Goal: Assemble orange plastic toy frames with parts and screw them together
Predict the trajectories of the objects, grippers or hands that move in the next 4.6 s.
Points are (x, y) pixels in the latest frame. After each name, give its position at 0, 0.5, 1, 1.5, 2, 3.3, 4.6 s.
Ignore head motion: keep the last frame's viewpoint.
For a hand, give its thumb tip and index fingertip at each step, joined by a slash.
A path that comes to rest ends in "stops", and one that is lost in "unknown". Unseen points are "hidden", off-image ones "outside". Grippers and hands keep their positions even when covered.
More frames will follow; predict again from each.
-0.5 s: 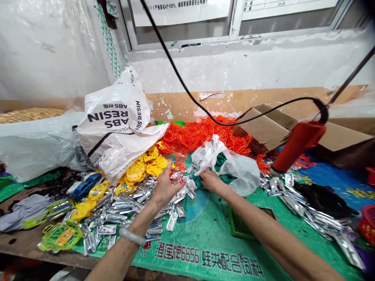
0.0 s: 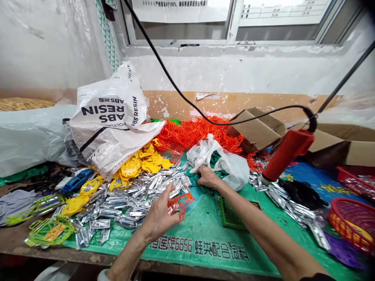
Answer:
orange plastic toy frame: (180, 205) (190, 215) (192, 218) (191, 207) (191, 209) (192, 213) (197, 220)
small teal plastic part: hidden (198, 211) (205, 208) (201, 214) (200, 214) stops
left hand: (181, 213)/(174, 182) (192, 221)/(190, 182) (185, 201)/(169, 186) (191, 204)/(191, 202) (195, 208)/(196, 201) (195, 212)/(197, 208) (201, 217)/(198, 209)
right hand: (194, 178)/(195, 173) (197, 219)/(193, 203) (202, 218)/(205, 198) (202, 221)/(205, 201) (199, 221)/(200, 202) (200, 225)/(198, 212) (198, 231)/(203, 208)

